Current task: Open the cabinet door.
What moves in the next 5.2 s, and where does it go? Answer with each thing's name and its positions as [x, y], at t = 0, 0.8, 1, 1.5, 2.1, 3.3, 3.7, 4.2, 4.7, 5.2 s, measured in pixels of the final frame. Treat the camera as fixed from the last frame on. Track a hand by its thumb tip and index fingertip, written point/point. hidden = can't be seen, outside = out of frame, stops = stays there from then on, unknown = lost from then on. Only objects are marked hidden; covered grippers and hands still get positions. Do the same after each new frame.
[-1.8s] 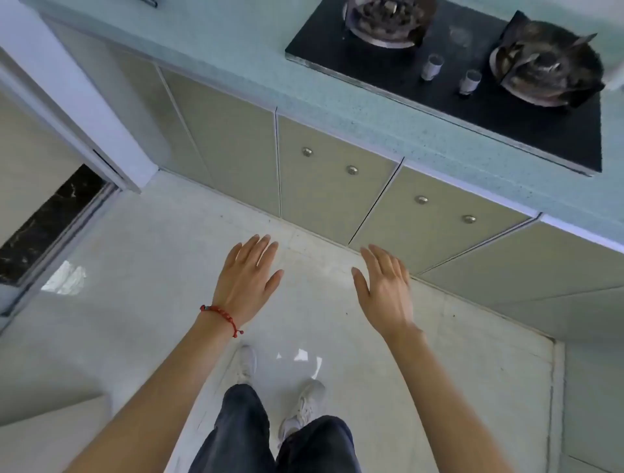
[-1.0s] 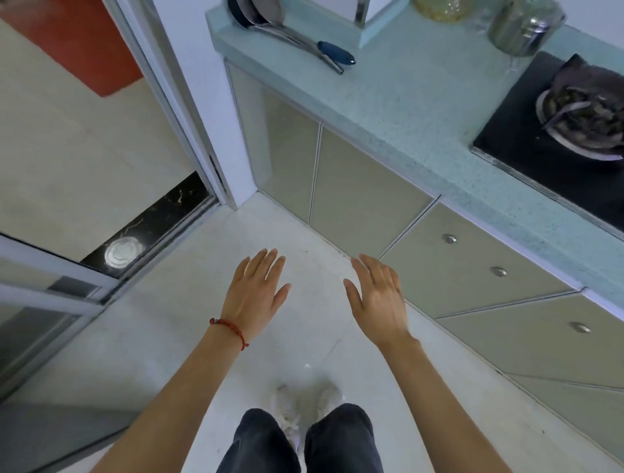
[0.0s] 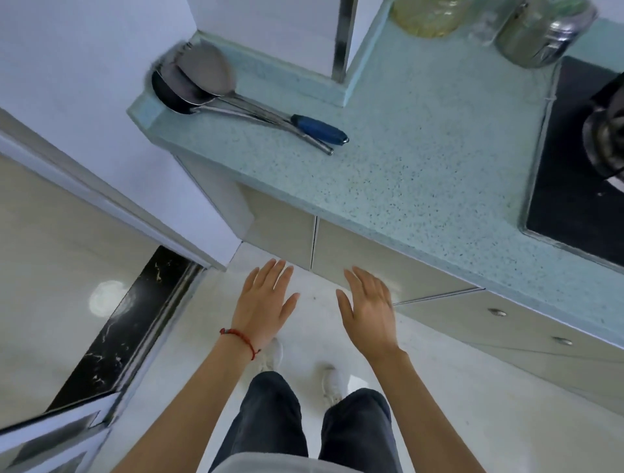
olive cabinet door: [280, 226] [280, 226] [273, 227] [272, 230] [243, 233] [210, 238] [203, 237] [198, 239] [176, 238] [176, 238]
olive cabinet door: [378, 267] [378, 267] [382, 273] [379, 274] [389, 292] [389, 324] [397, 337] [409, 346] [441, 363] [441, 363]
left hand: [299, 289]/[287, 273] [295, 212]/[301, 209] [303, 208]/[307, 201] [300, 220]/[300, 215] [266, 253]/[264, 258] [183, 298]/[177, 300] [143, 303]/[142, 299] [120, 302]/[119, 303] [170, 347]/[179, 343] [216, 347]/[224, 321]
right hand: [342, 293]/[349, 275] [331, 230]/[332, 224] [325, 225]/[329, 214] [317, 231]/[321, 225] [313, 274]/[311, 286] [331, 380]/[329, 396] [356, 420]/[355, 434] [383, 450]/[389, 454] [300, 421]/[294, 419] [276, 380]/[297, 364]

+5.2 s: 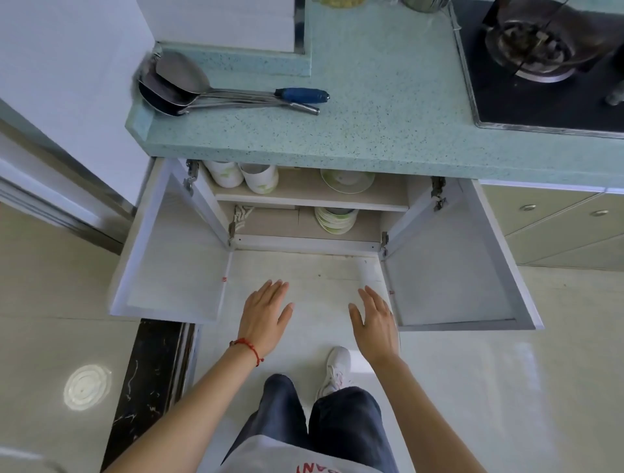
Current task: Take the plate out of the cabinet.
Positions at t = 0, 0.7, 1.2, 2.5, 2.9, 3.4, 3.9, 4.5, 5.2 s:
blue and white floral plate: [336, 211] [336, 211] [336, 211] [336, 211] [338, 210] [337, 213] [336, 218] [336, 220] [335, 226]
left hand: [289, 301]/[284, 281] [325, 246]/[319, 233] [322, 230]/[319, 220] [323, 213]/[320, 206] [327, 208]/[323, 203] [326, 213]/[322, 215] [325, 216]/[324, 210] [323, 220]/[323, 213] [317, 222]/[319, 218]
right hand: [353, 302]/[360, 288] [371, 246]/[376, 237] [357, 233]/[361, 225] [350, 212]/[354, 209] [349, 210]/[353, 208] [348, 214]/[351, 209] [348, 217]/[351, 210] [350, 219]/[353, 214] [352, 223]/[351, 222]

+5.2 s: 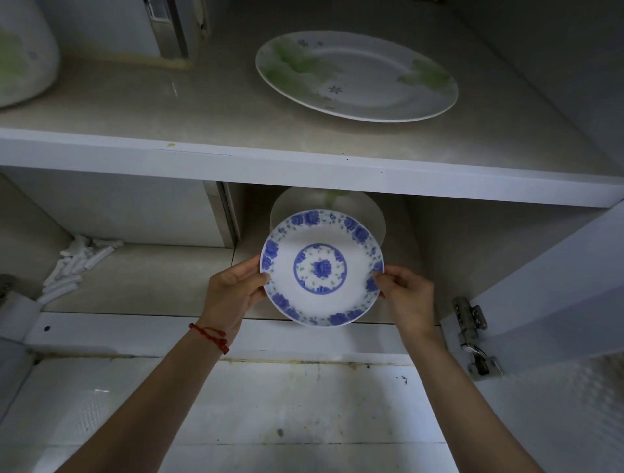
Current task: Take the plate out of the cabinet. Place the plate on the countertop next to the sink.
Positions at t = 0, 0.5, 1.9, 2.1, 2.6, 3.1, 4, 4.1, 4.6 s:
blue and white floral plate: [321, 267] [343, 286] hidden hidden hidden hidden hidden hidden hidden
left hand: [270, 270]/[274, 255] [280, 302]/[286, 276] unknown
right hand: [373, 273]/[373, 268] [391, 309]/[390, 302] unknown

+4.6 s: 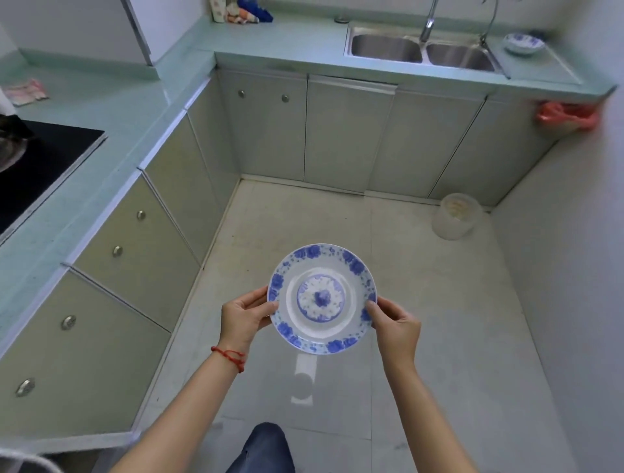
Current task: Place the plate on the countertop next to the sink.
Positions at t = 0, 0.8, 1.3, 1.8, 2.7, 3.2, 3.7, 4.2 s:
blue and white floral plate: [322, 298] [340, 167] [345, 113] [331, 80] [319, 43] [312, 39] [299, 36] [297, 39]
left hand: [278, 304]/[276, 288] [310, 169]/[308, 160] [320, 120]/[318, 110] [310, 86]/[308, 78] [301, 49]/[298, 47] [295, 44]/[293, 41] [283, 39]/[281, 39] [281, 41]/[279, 40]
right hand: [366, 302]/[366, 294] [371, 170]/[371, 163] [370, 114]/[370, 106] [353, 82]/[352, 72] [337, 43]/[336, 33] [329, 39]/[327, 31] [315, 35]/[313, 29] [313, 37]/[313, 36]

